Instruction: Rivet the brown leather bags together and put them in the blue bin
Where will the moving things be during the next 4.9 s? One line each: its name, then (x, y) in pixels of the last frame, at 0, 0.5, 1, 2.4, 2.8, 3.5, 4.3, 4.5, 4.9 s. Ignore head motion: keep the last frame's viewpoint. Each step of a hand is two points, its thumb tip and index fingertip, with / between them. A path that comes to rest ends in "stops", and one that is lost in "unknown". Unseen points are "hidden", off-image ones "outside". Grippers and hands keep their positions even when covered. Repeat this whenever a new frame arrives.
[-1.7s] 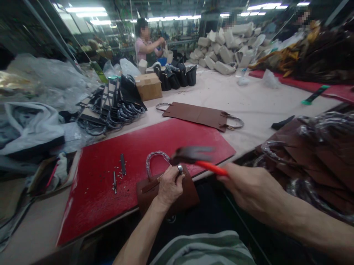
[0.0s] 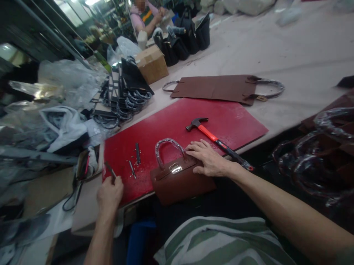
brown leather bag with wrapped handles: (183, 180) (181, 183) (177, 180) (174, 182) stops
two-pronged metal punch: (111, 173) (120, 171) stops
flat dark metal chisel: (138, 153) (138, 153) (138, 153) (138, 153) (138, 153) (138, 153) (137, 150) (129, 153) (126, 168)
left hand: (117, 177)/(117, 181) (162, 176)/(162, 173) (154, 169)/(154, 175) (156, 167)/(156, 168) (156, 169)/(157, 170) (121, 173)/(123, 174) (139, 152)/(136, 153) (131, 151)/(131, 154) (130, 167)/(126, 164)
right hand: (194, 170)/(185, 155) (192, 164)/(190, 161) (189, 155)/(190, 156) (173, 179)/(170, 161) (176, 180)/(171, 161) (176, 176)/(171, 160) (175, 178)/(170, 161) stops

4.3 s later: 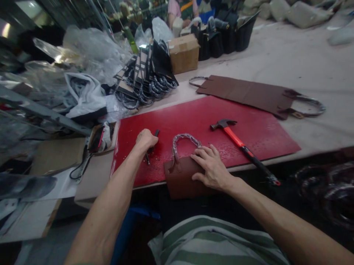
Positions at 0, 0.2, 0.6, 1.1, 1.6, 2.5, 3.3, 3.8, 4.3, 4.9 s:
orange-handled claw hammer: (241, 145) (241, 145) (241, 145) (241, 145) (241, 145) (241, 145) (241, 145) (239, 143) (243, 148) (269, 165)
flat dark metal chisel: (155, 138) (147, 138) (145, 152) (171, 166) (179, 168) (181, 173) (183, 167) (185, 166) (188, 165) (188, 163)
left hand: (156, 140)/(153, 140) (150, 136)/(149, 139) (150, 153)/(145, 148) (177, 167)/(178, 161) (183, 168)/(186, 163) (186, 170)/(189, 164) (188, 167)/(190, 163) stops
right hand: (192, 175)/(190, 156) (192, 176)/(190, 157) (192, 177)/(191, 157) (191, 177)/(191, 157) (192, 176)/(191, 157) (193, 174)/(192, 157) (194, 175)/(192, 158) (233, 151)/(235, 143) (241, 147)/(245, 155) (264, 181)/(263, 188)

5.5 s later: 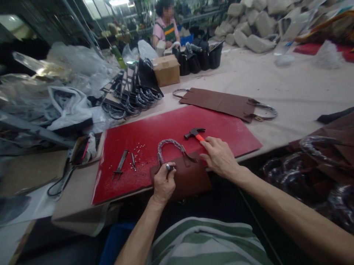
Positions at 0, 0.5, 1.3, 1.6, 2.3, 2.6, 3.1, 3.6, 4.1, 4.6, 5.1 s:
orange-handled claw hammer: (206, 145) (211, 150) (211, 150) (211, 150) (211, 150) (211, 150) (211, 150) (211, 150) (212, 150) (213, 163) (214, 149)
flat dark metal chisel: (170, 168) (168, 172) (160, 171) (160, 172) (165, 171) (166, 169) (167, 166) (171, 166) (174, 162) (176, 165) (175, 162)
left hand: (172, 169)/(174, 165) (171, 170)/(174, 165) (168, 168)/(165, 164) (167, 171)/(164, 165) (172, 170)/(168, 166) (172, 168)/(170, 164) (173, 166)/(171, 163) (176, 166)/(176, 163) stops
right hand: (201, 155)/(200, 147) (182, 174)/(178, 157) (182, 174)/(178, 158) (182, 174)/(178, 158) (182, 174)/(178, 157) (182, 174)/(178, 158) (182, 173)/(179, 158) (192, 162)/(186, 152) (208, 156)/(211, 155) (214, 163)/(223, 170) (212, 154)/(219, 161)

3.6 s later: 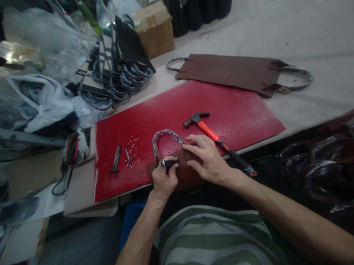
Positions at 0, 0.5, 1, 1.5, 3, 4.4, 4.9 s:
orange-handled claw hammer: (216, 139) (218, 141) (219, 171) (221, 144) (216, 136) stops
flat dark metal chisel: (169, 163) (171, 159) (174, 161) (173, 158) (131, 155) stops
thin round metal punch: (129, 158) (129, 158) (129, 158) (129, 158) (129, 158) (163, 160) (164, 163)
left hand: (174, 163)/(175, 159) (175, 162)/(176, 158) (175, 163)/(177, 159) (175, 163)/(177, 159) (121, 155)/(122, 157) (163, 158)/(162, 158) (163, 160)/(164, 159)
right hand: (193, 158)/(186, 146) (213, 150)/(217, 147) (221, 177)/(235, 184) (219, 153)/(228, 161) (180, 164)/(176, 149) (178, 169)/(175, 152) (179, 168)/(175, 151)

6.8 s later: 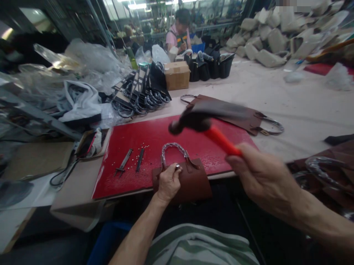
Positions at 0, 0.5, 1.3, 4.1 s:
orange-handled claw hammer: (235, 152) (218, 161) (211, 156) (211, 156)
brown leather bag with wrapped handles: (182, 183) (182, 183) (182, 183) outside
thin round metal punch: (178, 168) (178, 170) (146, 153) (147, 161)
left hand: (178, 169)/(181, 168) (178, 170)/(181, 169) (149, 155)/(148, 153) outside
right hand: (227, 162)/(231, 170) (217, 161)/(221, 168) (183, 174)/(183, 160) unknown

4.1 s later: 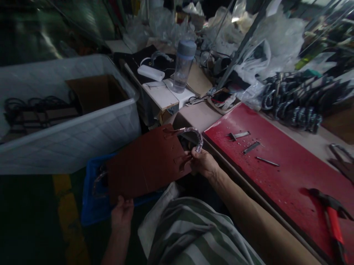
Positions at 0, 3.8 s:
orange-handled claw hammer: (337, 236) (237, 205)
brown leather bag with wrapped handles: (147, 164) (146, 175)
left hand: (126, 198)/(118, 192) (208, 191)/(214, 190)

